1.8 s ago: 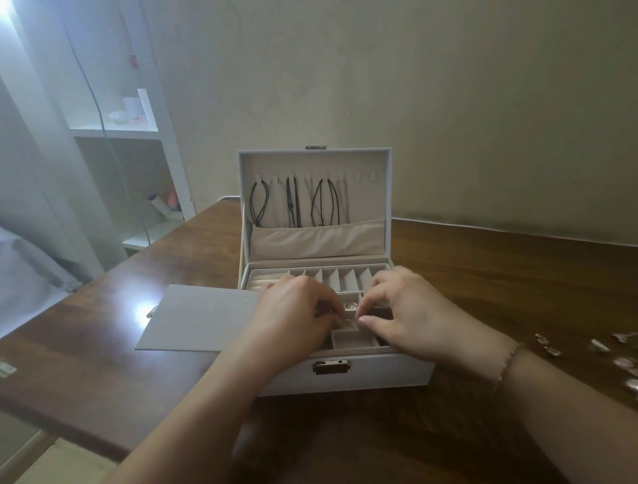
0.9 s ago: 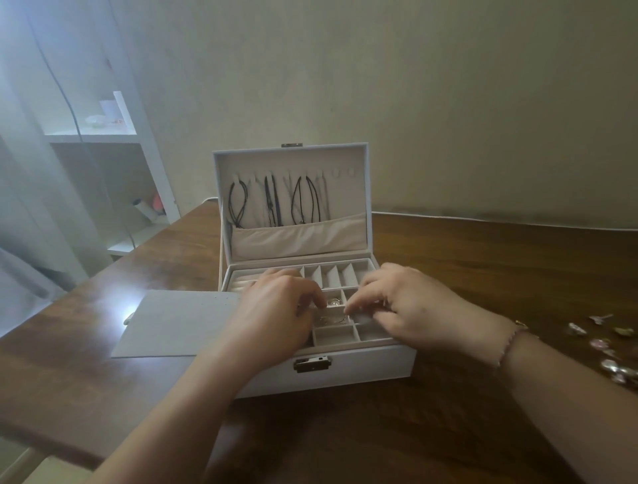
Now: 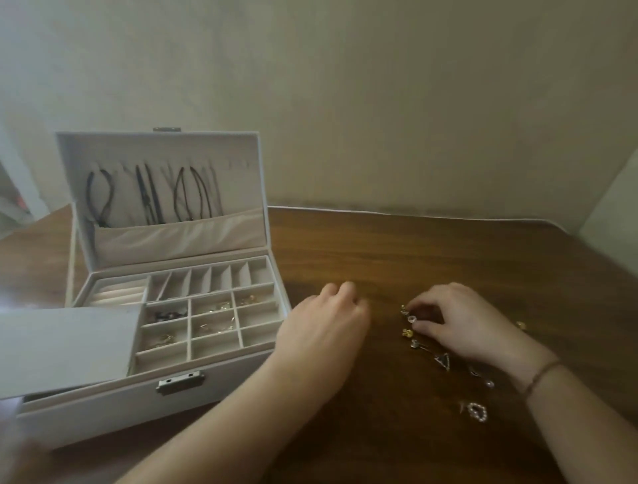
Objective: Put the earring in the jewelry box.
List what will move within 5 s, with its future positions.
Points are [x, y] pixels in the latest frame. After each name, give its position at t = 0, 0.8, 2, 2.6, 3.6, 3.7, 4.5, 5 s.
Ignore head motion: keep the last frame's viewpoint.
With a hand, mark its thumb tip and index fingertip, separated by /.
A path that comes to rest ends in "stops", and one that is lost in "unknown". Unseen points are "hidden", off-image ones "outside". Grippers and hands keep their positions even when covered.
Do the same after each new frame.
pearl heart earring: [477, 411] [477, 411] [347, 297] [270, 311] stops
small beaded earring: hidden [445, 309] [452, 286] [310, 310] [265, 318] stops
small crystal stud earring: [468, 298] [468, 298] [468, 298] [468, 298] [468, 298] [468, 298] [504, 279] [532, 280]
left hand: [356, 314]/[367, 297] [392, 328]/[381, 332] [356, 302]/[356, 292] [236, 278]/[270, 265] [464, 401]/[464, 365] [464, 399]/[467, 345] [432, 375]/[434, 350] [371, 341]/[398, 334]
right hand: [407, 324]/[399, 306] [438, 311]/[437, 299] [461, 298]/[455, 282] [296, 322]/[297, 313] [490, 292]/[477, 283] [480, 292]/[468, 285] [503, 281]/[507, 277] [530, 297]/[527, 277]

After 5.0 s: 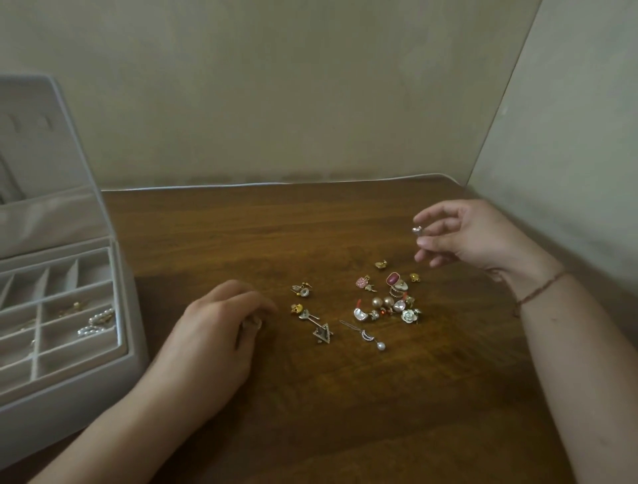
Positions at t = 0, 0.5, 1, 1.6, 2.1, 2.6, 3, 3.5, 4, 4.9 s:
small crystal stud earring: [418, 230] [411, 235] hidden hidden outside outside hidden hidden hidden hidden
long silver bar earring: [310, 318] [310, 318] hidden hidden outside outside outside outside stops
left hand: [253, 328]/[280, 314] [281, 321]/[301, 287] unknown

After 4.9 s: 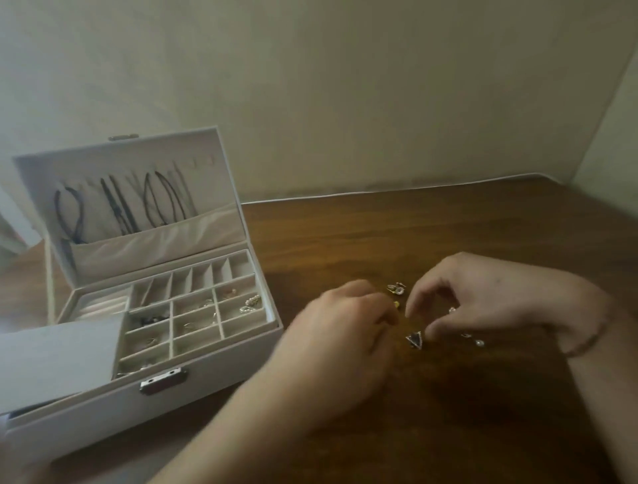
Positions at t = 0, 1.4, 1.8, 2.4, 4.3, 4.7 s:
dark triangle earring: [415, 340] [386, 302] [371, 293] [343, 279] hidden [197, 347]
red gem earring: [491, 282] [491, 282] [491, 282] [491, 282] [469, 296] [460, 309]
left hand: [396, 322]/[408, 314] [390, 307]/[399, 298] [376, 299]/[383, 283] [348, 281]/[349, 272] unknown
right hand: [418, 338]/[399, 323] [505, 301]/[518, 303] [521, 276]/[477, 269] [513, 286]/[469, 272] [476, 286]/[458, 291] [483, 293]/[464, 295]

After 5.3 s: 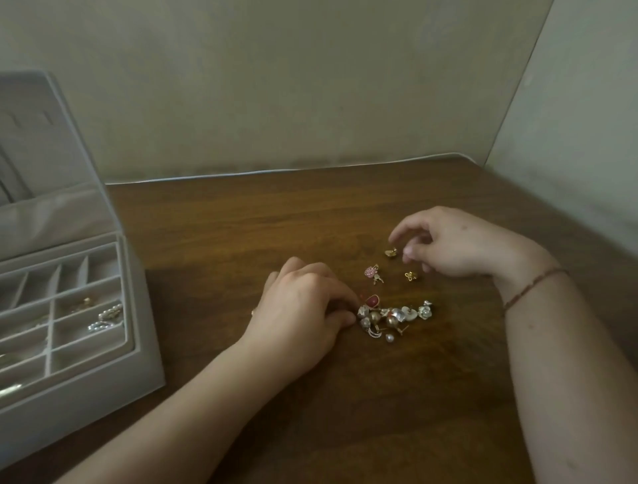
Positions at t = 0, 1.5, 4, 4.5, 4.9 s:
white jewelry box: [60, 264] [60, 264] [60, 264] [60, 264] [10, 330]
left hand: [358, 308]/[367, 296] [58, 303]/[55, 316] unknown

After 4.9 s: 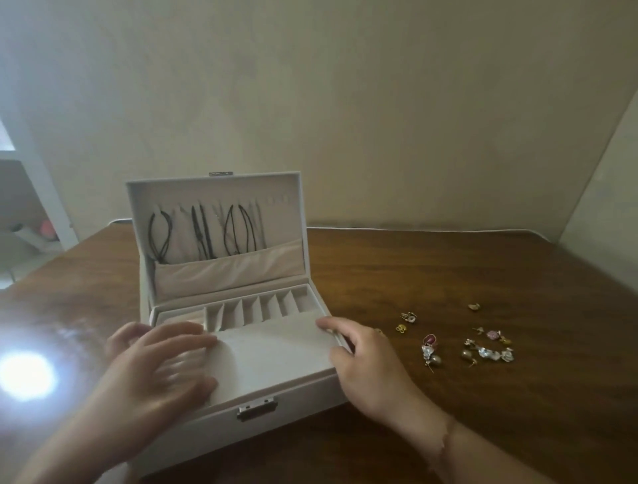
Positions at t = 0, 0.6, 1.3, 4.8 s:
white jewelry box: [231, 314] [258, 307] stops
white inner tray flap: [274, 357] [295, 358] stops
round crystal and gold earring: [409, 317] [409, 317] [397, 303] hidden
left hand: [210, 396]/[221, 338] [229, 347]/[236, 310] [264, 294]/[260, 288] [360, 341]/[360, 301]
right hand: [334, 335]/[315, 307] [408, 314]/[399, 309] [393, 298]/[388, 292] [399, 315]/[383, 305]

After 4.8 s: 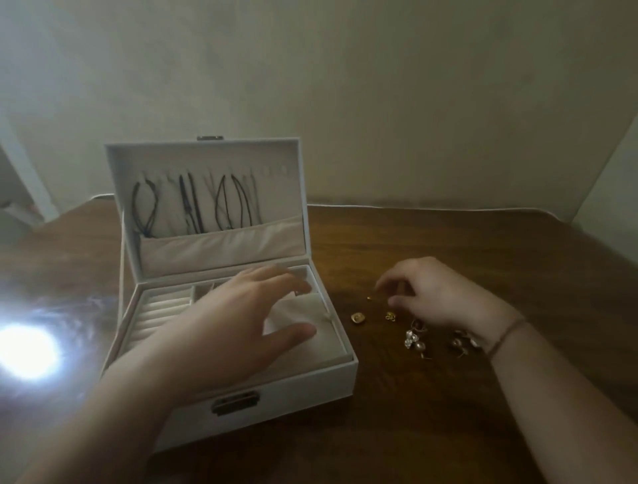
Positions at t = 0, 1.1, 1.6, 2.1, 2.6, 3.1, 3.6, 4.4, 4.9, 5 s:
white inner tray flap: [299, 344] hidden hidden [200, 279] [242, 344] [247, 344] [254, 343] stops
small gold stud earring: hidden [469, 290] [469, 290] [469, 290] [469, 290] [470, 290] [451, 281] [468, 268] [469, 262] [470, 260]
right hand: [382, 299]/[365, 287] [379, 301]/[361, 296] [308, 348]/[302, 343] [373, 247]/[370, 238] [507, 198]/[501, 194] [463, 293]/[457, 289] [444, 284]/[446, 287] [463, 261]/[453, 258] [461, 255]/[456, 252] [463, 254]/[458, 251]

